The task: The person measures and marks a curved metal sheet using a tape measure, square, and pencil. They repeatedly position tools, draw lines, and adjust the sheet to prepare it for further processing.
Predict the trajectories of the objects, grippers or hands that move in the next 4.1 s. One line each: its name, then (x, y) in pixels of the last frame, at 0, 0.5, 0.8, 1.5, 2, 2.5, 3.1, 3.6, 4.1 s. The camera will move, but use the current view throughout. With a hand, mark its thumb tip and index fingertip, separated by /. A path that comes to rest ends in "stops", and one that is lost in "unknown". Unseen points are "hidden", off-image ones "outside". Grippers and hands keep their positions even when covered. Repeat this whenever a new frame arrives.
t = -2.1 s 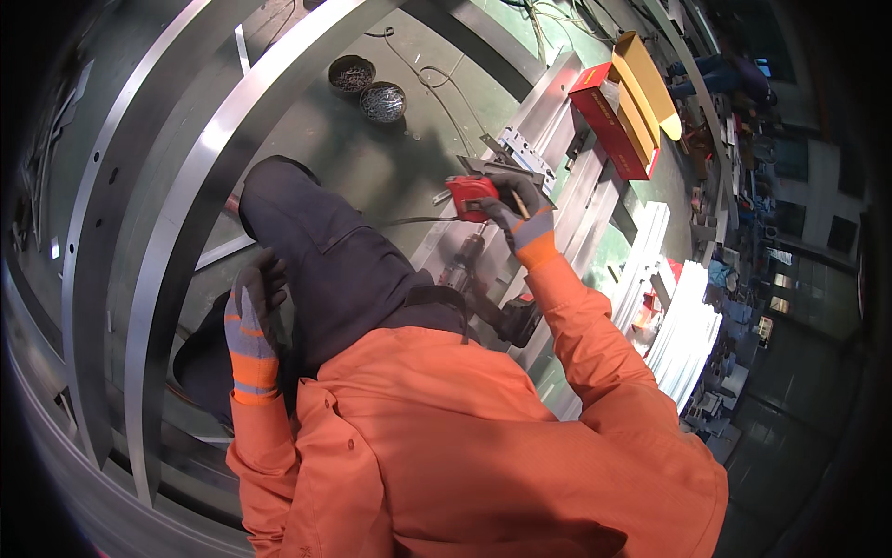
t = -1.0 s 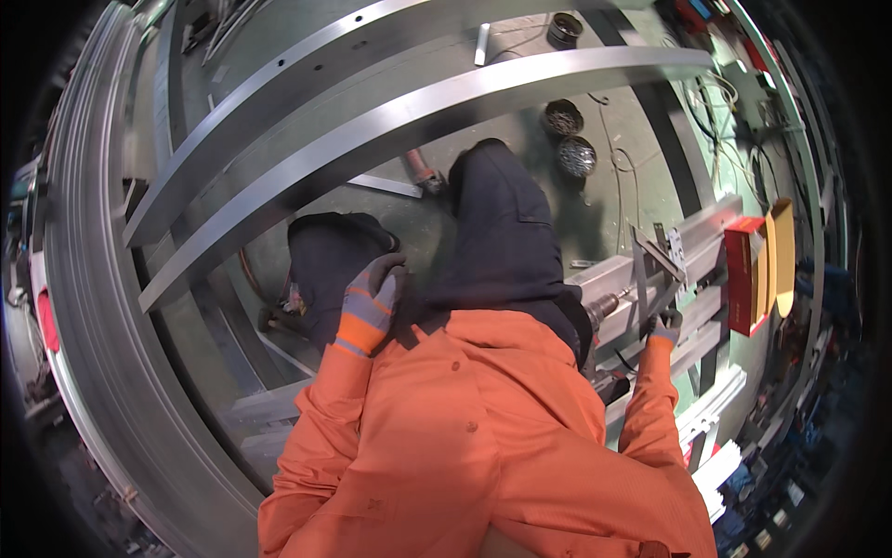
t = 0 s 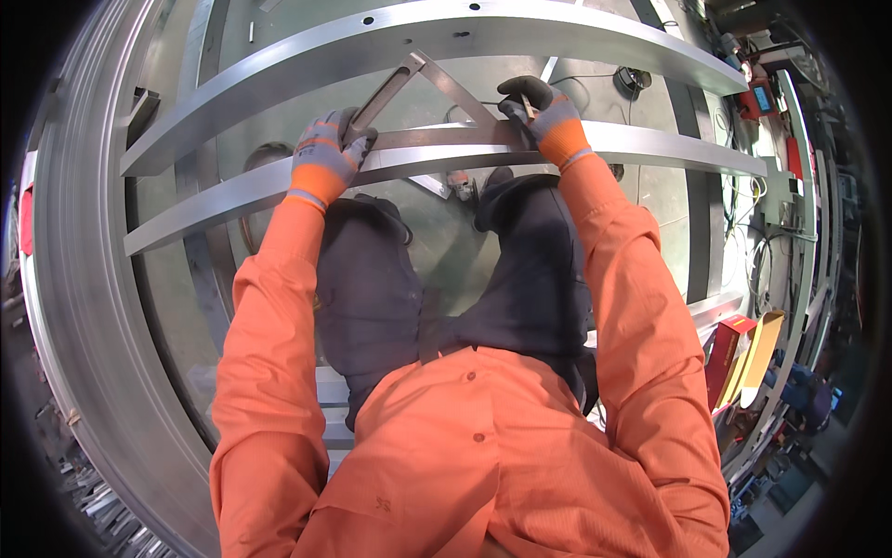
metal triangle square: (425, 106) (415, 101) (411, 115) (404, 103) (403, 105) (407, 104) (407, 103) (409, 107) (420, 113)
wooden pencil: (528, 106) (517, 105) (524, 123) (522, 112) (522, 114) (524, 110) (526, 109) (522, 115) (514, 122)
left hand: (369, 133)/(352, 109) (363, 129)/(355, 105) (345, 150)/(342, 116) (349, 152)/(326, 121) (350, 150)/(333, 116) (351, 149)/(344, 113) (361, 142)/(350, 111) (362, 147)/(345, 109) (375, 127)/(465, 112)
right hand: (500, 102)/(497, 89) (490, 105)/(486, 100) (502, 127)/(497, 117) (498, 115)/(495, 119) (501, 120)/(493, 118) (497, 114)/(496, 112) stops

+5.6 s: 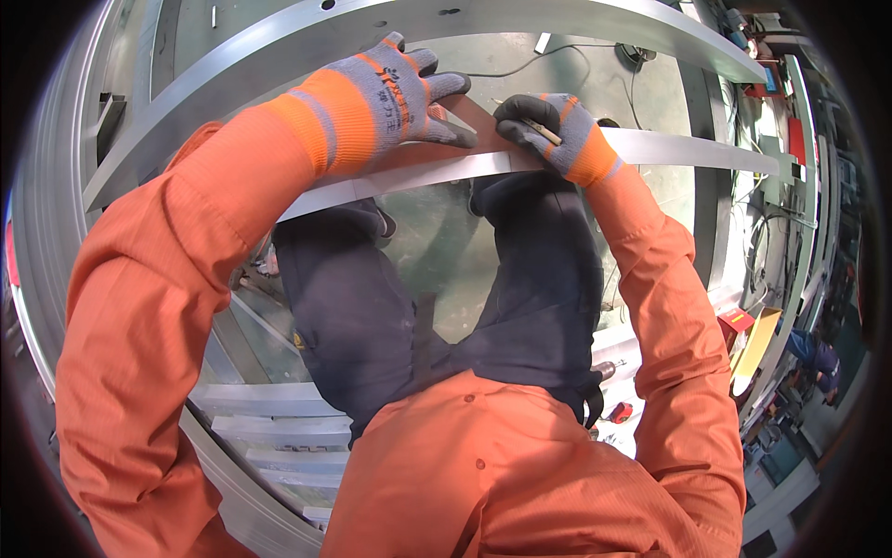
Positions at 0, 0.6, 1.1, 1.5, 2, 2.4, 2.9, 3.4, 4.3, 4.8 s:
wooden pencil: (537, 128) (536, 128) (540, 126) (542, 127) (436, 211) (401, 202) (388, 206) (393, 211) (546, 183) (553, 167)
left hand: (399, 120)/(468, 135) (395, 121)/(469, 136) (411, 117)/(471, 141) (410, 121)/(471, 141) (400, 126)/(464, 129) (393, 132)/(470, 132) (383, 129)/(476, 137) (382, 134)/(469, 135) (396, 116)/(463, 137) (356, 130)/(462, 140)
right hand: (502, 128)/(499, 115) (501, 127)/(496, 114) (510, 128)/(509, 113) (515, 121)/(509, 101) (416, 217)/(417, 195) (390, 206)/(385, 191) (383, 211)/(373, 198) (390, 215)/(380, 199) (535, 180)/(536, 169) (539, 163)/(543, 158)

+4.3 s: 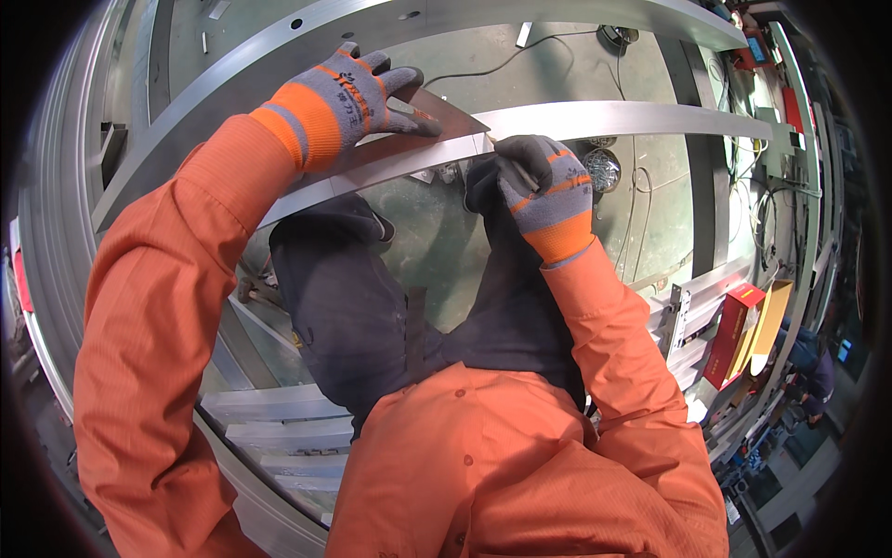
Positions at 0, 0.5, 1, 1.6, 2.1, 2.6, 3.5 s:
metal triangle square: (394, 119) (393, 120) (396, 122) (404, 120) (343, 107) (267, 289) (681, 351)
wooden pencil: (516, 163) (523, 147) (527, 132) (382, 180) (478, 213) (520, 292) hidden
left hand: (365, 116)/(431, 129) (330, 133)/(431, 131) (341, 132)/(433, 133) (362, 125)/(435, 126) (349, 99)/(403, 85) (233, 313)/(222, 238) (441, 285)/(434, 235)
right hand: (504, 162)/(504, 150) (507, 144)/(512, 140) (505, 128)/(507, 124) (359, 184)/(370, 173) (472, 215)/(452, 191) (488, 327)/(487, 283) (666, 374)/(670, 370)

